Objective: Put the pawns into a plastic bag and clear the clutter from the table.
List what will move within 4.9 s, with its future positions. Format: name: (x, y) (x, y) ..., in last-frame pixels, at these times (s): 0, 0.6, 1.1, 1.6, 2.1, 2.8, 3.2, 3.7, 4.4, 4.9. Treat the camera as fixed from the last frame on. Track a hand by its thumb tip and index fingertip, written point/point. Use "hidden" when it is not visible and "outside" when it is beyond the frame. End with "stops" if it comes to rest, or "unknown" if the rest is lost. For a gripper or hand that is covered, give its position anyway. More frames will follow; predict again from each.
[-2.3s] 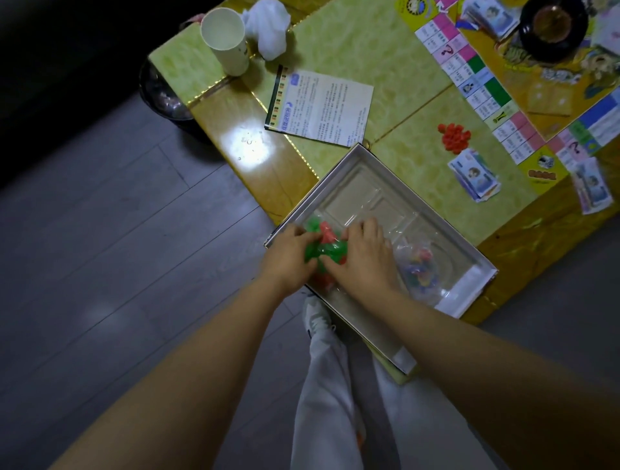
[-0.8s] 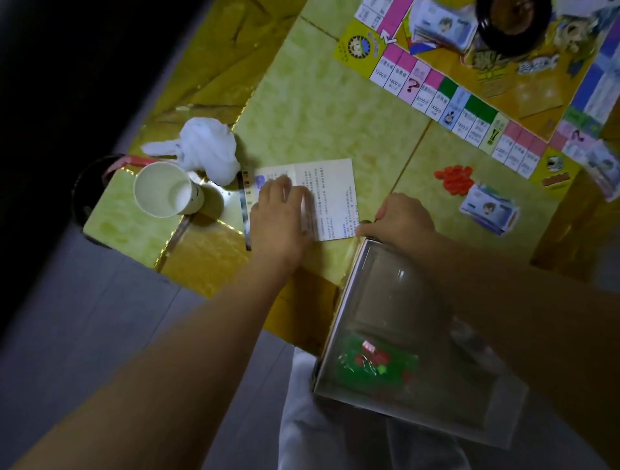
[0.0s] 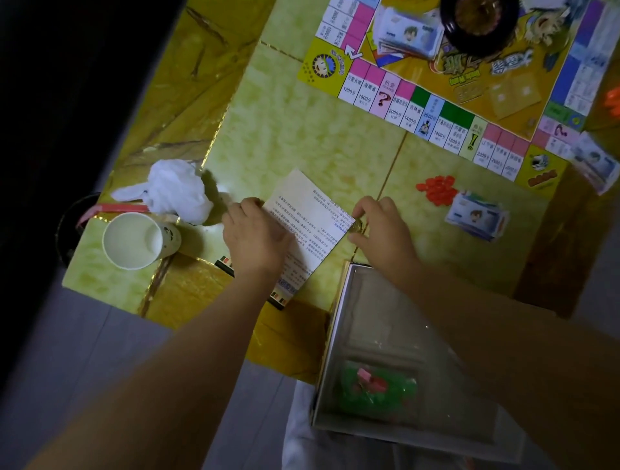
printed instruction booklet: (289, 237) (276, 211) (363, 256) (420, 329) (388, 306) (407, 283) stops
white game box base with tray: (426, 360) (426, 360) (426, 360) (426, 360) (426, 360) (425, 354) (424, 344) (424, 341) (437, 349) (443, 362)
small yellow rubber band: (356, 227) (392, 275) hidden hidden hidden hidden hidden hidden hidden hidden
left hand: (289, 230)/(256, 203) (250, 209)/(248, 211) (356, 279)/(357, 273) (399, 352)/(388, 337) (370, 363)/(359, 328) (330, 385)/(310, 380) (324, 403)/(309, 390) (315, 407)/(308, 404) (336, 412)/(344, 409) (348, 444)/(340, 418)
right hand: (352, 236)/(355, 217) (390, 272)/(393, 275) (453, 300)/(437, 298) (499, 346)/(481, 346) (474, 339)/(464, 306) (418, 455)/outside (385, 433)/(384, 450) (370, 423)/(366, 438) (401, 455)/(400, 437) (421, 466)/(426, 462)

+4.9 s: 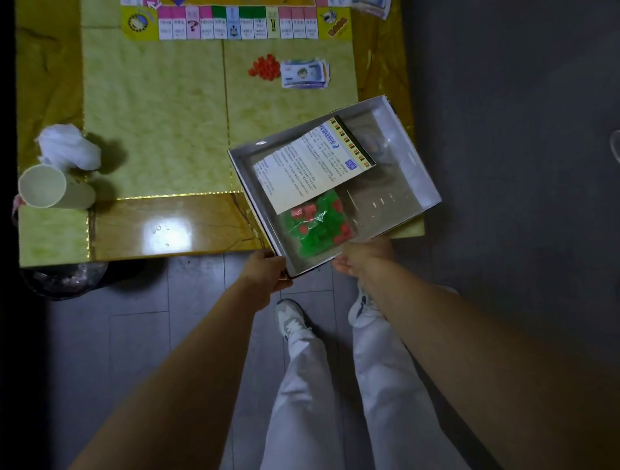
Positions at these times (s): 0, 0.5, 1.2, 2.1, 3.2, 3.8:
white game box base with tray: (334, 185) (330, 187) (330, 185) (345, 175) (369, 166) (376, 164)
left hand: (283, 264)/(278, 259) (280, 268)/(279, 266) (286, 267)/(279, 264) (290, 236)/(290, 241) (330, 240)/(323, 230) (315, 244)/(296, 224)
right hand: (339, 250)/(342, 246) (307, 275)/(309, 278) (317, 268)/(318, 269) (314, 248)/(330, 242) (380, 238)/(376, 228) (381, 229)/(374, 220)

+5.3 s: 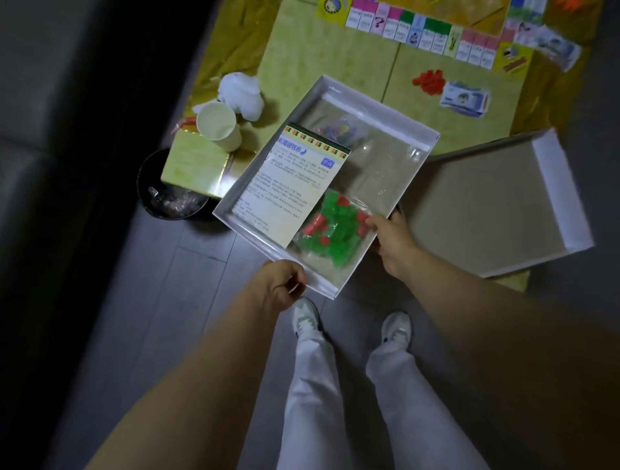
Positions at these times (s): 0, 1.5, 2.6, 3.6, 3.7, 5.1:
white game box base with tray: (327, 186) (371, 170) (371, 170) hidden hidden hidden
yellow illustrated game box lid: (492, 206) (548, 219) outside (362, 162) (362, 159) (369, 159)
left hand: (295, 286)/(296, 266) (438, 262)/(442, 249) (558, 284)/(528, 272) (295, 215)/(299, 233) (297, 214)/(295, 233) (298, 204)/(277, 191)
right hand: (361, 221)/(366, 206) (466, 295)/(466, 285) (547, 281)/(513, 284) (392, 227)/(394, 218) (390, 225)/(393, 218) (391, 223)/(394, 226)

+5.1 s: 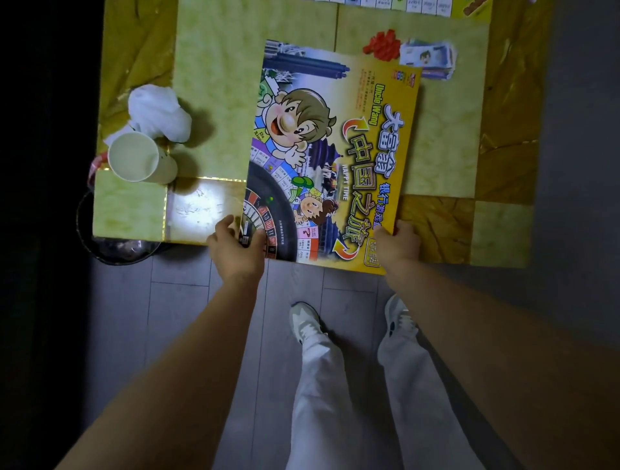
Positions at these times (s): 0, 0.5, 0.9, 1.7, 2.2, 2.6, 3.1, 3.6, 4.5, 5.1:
yellow illustrated game box lid: (332, 158) (338, 188) (376, 180) outside (553, 193) (511, 182) (506, 179) (506, 179) hidden hidden
left hand: (263, 229)/(235, 218) (296, 244)/(294, 261) (341, 246)/(347, 258) outside (505, 214)/(495, 219) (472, 211)/(466, 213) (493, 212)/(494, 217) (519, 206)/(501, 198) (221, 247)/(211, 233) (161, 166)/(106, 143)
right hand: (373, 223)/(377, 224) (391, 250)/(385, 266) (415, 253)/(398, 253) outside (559, 224)/(554, 222) (511, 216)/(505, 215) (522, 215)/(512, 215) (559, 193)/(549, 183) (292, 231)/(298, 215) (145, 116)/(131, 76)

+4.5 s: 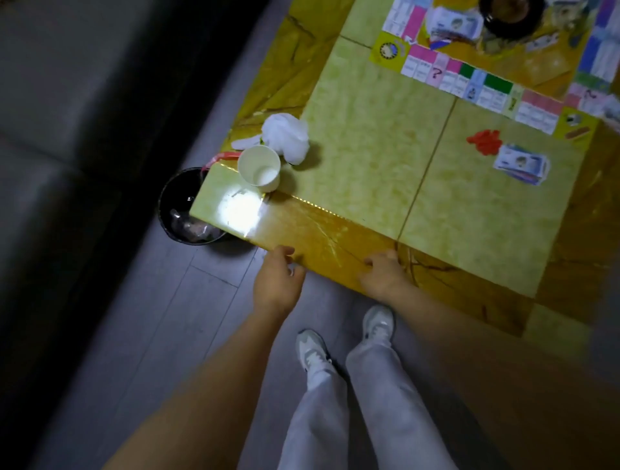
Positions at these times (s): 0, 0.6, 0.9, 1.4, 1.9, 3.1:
white paper cup: (260, 168) (264, 170) (259, 172) (258, 192) (246, 192) (179, 191)
crumpled white plastic bag: (285, 137) (283, 134) (282, 149) (284, 151) (276, 143) (196, 182)
red wrapper strip: (222, 158) (222, 158) (219, 149) (209, 149) (185, 172) hidden
left hand: (298, 263)/(291, 247) (280, 180)/(242, 147) (265, 169)/(248, 153) (258, 165)/(253, 170) (242, 166)/(237, 168) (172, 181)/(172, 188)
right hand: (359, 270)/(365, 257) (279, 136)/(281, 104) (280, 158)/(281, 123) (279, 161)/(279, 129) (257, 143)/(272, 125) (188, 183)/(197, 176)

